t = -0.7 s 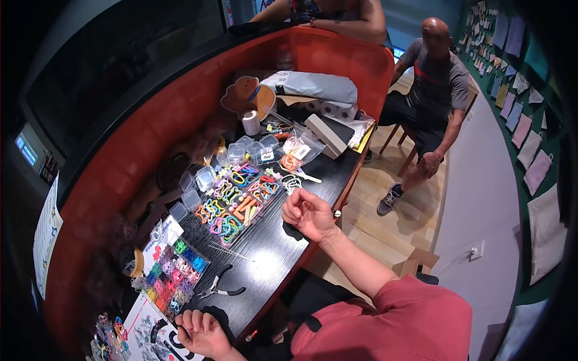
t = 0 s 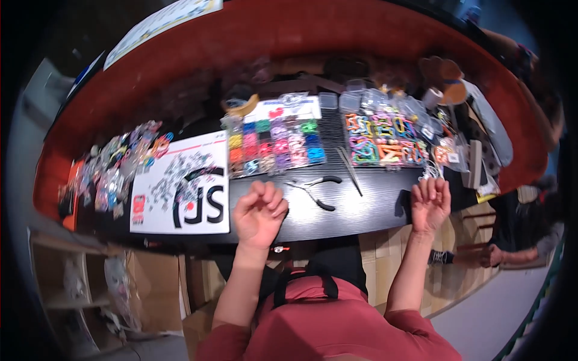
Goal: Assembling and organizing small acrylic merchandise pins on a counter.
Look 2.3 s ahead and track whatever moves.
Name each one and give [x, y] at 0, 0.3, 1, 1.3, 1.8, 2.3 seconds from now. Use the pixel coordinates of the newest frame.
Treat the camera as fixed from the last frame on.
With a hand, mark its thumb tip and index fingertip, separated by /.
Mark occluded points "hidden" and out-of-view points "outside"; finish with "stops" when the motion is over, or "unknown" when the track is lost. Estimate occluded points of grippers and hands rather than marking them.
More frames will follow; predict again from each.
left hand: [254, 193]/[254, 201] [282, 201]/[288, 200] [167, 218]/[164, 210] [168, 194]/[166, 186] [169, 185]/[169, 181] [133, 192]/[136, 192]
right hand: [448, 181]/[439, 191] [447, 174]/[441, 186] [446, 169]/[440, 174] [448, 169]/[442, 174] [446, 170]/[440, 175] [440, 174]/[431, 178]

